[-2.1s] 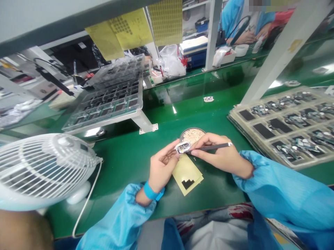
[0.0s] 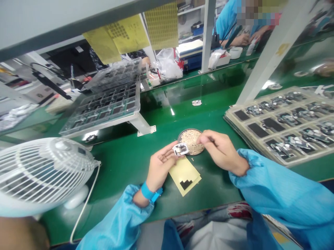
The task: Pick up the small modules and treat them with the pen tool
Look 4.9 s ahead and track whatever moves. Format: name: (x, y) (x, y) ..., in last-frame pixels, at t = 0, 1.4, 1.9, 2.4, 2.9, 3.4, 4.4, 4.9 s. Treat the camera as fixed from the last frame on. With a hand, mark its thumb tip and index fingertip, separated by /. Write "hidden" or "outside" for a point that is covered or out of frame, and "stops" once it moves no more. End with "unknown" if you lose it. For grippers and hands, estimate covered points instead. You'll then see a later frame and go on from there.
black pen-like tweezers: (208, 141) (194, 148) (195, 147) (197, 147) (189, 158) (197, 141) (319, 140) (199, 132)
small circuit board module: (280, 149) (280, 149) (280, 149) (280, 149) (280, 149) (280, 149) (292, 151) (185, 137)
left hand: (179, 156)/(177, 141) (180, 157)/(179, 143) (180, 154)/(180, 143) (179, 151)/(178, 144) (182, 153)/(180, 144) (183, 154)/(181, 145) (181, 146)/(178, 142) (175, 144)/(176, 137)
right hand: (199, 141)/(197, 145) (188, 154)/(195, 158) (187, 152)/(194, 156) (188, 152)/(186, 148) (186, 158)/(182, 157) (189, 151)/(188, 139) (300, 146)/(299, 141) (189, 138)/(188, 133)

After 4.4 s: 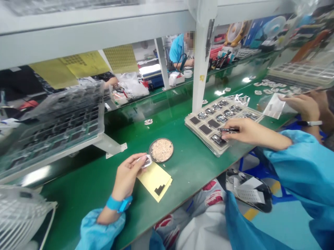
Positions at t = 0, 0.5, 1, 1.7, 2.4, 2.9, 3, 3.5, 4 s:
black pen-like tweezers: (229, 130) (159, 140) (160, 149) (162, 146) (158, 148) (157, 147) (159, 145) (158, 155) (161, 144)
small white plastic module housing: (146, 161) (143, 156) (145, 155) (148, 154) (149, 155) (149, 156) (150, 158) (149, 160) (146, 133)
small circuit board module: (219, 140) (148, 147) (148, 155) (149, 154) (150, 156) (150, 157) (151, 159) (149, 160) (146, 133)
left hand: (147, 156)/(147, 153) (142, 155)/(144, 149) (152, 161)/(147, 149) (152, 160)/(148, 150) (154, 159)/(153, 152) (153, 160)/(154, 155) (152, 161)/(155, 155) (153, 162)/(155, 155) (145, 133)/(145, 130)
right hand: (221, 136)/(222, 132) (151, 147)/(152, 143) (151, 157)/(154, 158) (152, 154)/(157, 157) (149, 159)/(154, 157) (149, 157)/(155, 156) (151, 153)/(154, 152) (154, 159)/(152, 158) (162, 145)/(156, 143)

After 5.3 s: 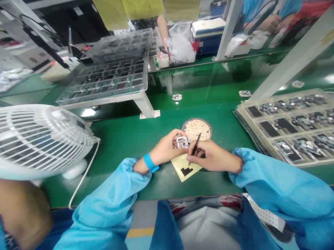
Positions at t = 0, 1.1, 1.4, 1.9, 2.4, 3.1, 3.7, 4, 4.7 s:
black pen-like tweezers: (195, 148) (207, 136) (206, 136) (204, 132) (209, 129) (222, 119) (237, 107) (200, 127) (199, 127)
small white plastic module housing: (182, 142) (181, 143) (181, 143) (183, 141) (193, 139) (201, 141) (203, 145) (192, 132) (195, 129)
small circuit board module: (303, 123) (303, 123) (303, 123) (303, 123) (303, 123) (267, 116) (222, 108) (186, 129) (184, 131)
left hand: (189, 151)/(186, 138) (187, 142)/(187, 138) (187, 141)/(188, 137) (185, 140)/(189, 136) (184, 136)/(185, 132) (189, 140)/(183, 131) (185, 132)/(186, 134) (177, 131)/(182, 126) (186, 138)/(183, 124)
right hand: (188, 160)/(190, 157) (193, 142)/(193, 139) (193, 141)/(192, 138) (191, 142)/(193, 138) (198, 135)/(197, 136) unknown

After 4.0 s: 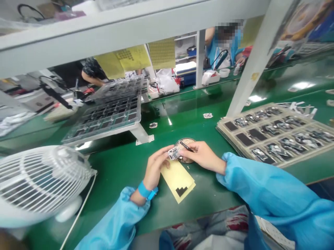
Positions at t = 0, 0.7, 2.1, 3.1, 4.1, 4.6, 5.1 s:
black pen-like tweezers: (187, 147) (186, 147) (187, 149) (187, 150) (191, 140) (189, 144) (191, 142)
small white plastic module housing: (173, 153) (175, 153) (178, 156) (176, 157) (180, 142) (180, 146) (167, 121)
small circuit board module: (176, 150) (175, 152) (178, 157) (176, 157) (180, 142) (180, 146) (166, 121)
left hand: (168, 153)/(173, 147) (177, 159)/(174, 146) (180, 160)/(180, 151) (177, 160)/(180, 153) (178, 143)/(180, 137) (182, 148)/(185, 143) (169, 120)/(166, 118)
right hand: (179, 153)/(180, 155) (179, 151)/(181, 157) (176, 159)/(180, 156) (181, 155)/(179, 154) (187, 145)/(186, 140) (187, 147)/(183, 144) (189, 143)/(186, 143)

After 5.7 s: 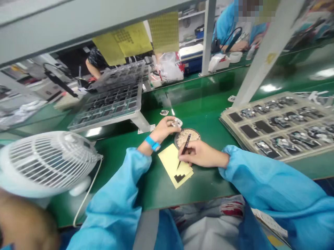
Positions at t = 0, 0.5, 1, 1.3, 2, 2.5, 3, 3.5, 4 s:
black pen-like tweezers: (184, 150) (181, 157) (190, 142) (188, 145) stops
small white plastic module housing: (177, 123) (161, 156) (164, 156) (165, 156) stops
left hand: (182, 129)/(177, 119) (174, 150)/(174, 148) (175, 154)/(177, 148) stops
right hand: (178, 158)/(179, 156) (176, 166)/(177, 165) (181, 148)/(181, 147) (181, 150)/(179, 151) stops

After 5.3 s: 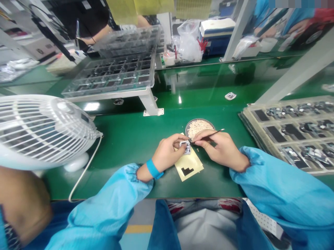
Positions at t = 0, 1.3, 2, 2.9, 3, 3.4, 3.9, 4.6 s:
black pen-like tweezers: (208, 136) (208, 135) (210, 134) outside (332, 118) (295, 106) (203, 127) (200, 131)
small white plastic module housing: (185, 147) (185, 145) (182, 143) (183, 148) (183, 148) (182, 142) (184, 136) (187, 137)
small circuit board module: (308, 130) (308, 130) (308, 130) (321, 126) (319, 128) (276, 112) (193, 131) (189, 134)
left hand: (186, 146)/(188, 140) (187, 146)/(188, 138) (185, 143)/(186, 135) (191, 143)/(185, 144) (190, 142)/(184, 144) (185, 133)/(185, 138) (183, 146)/(186, 129) (189, 146)/(187, 129)
right hand: (198, 141)/(195, 141) (198, 142)/(195, 139) (198, 141)/(197, 140) (320, 126)/(316, 121) (320, 129)/(316, 121) (279, 115)/(280, 113) (196, 135)/(198, 141) (192, 136)/(197, 145)

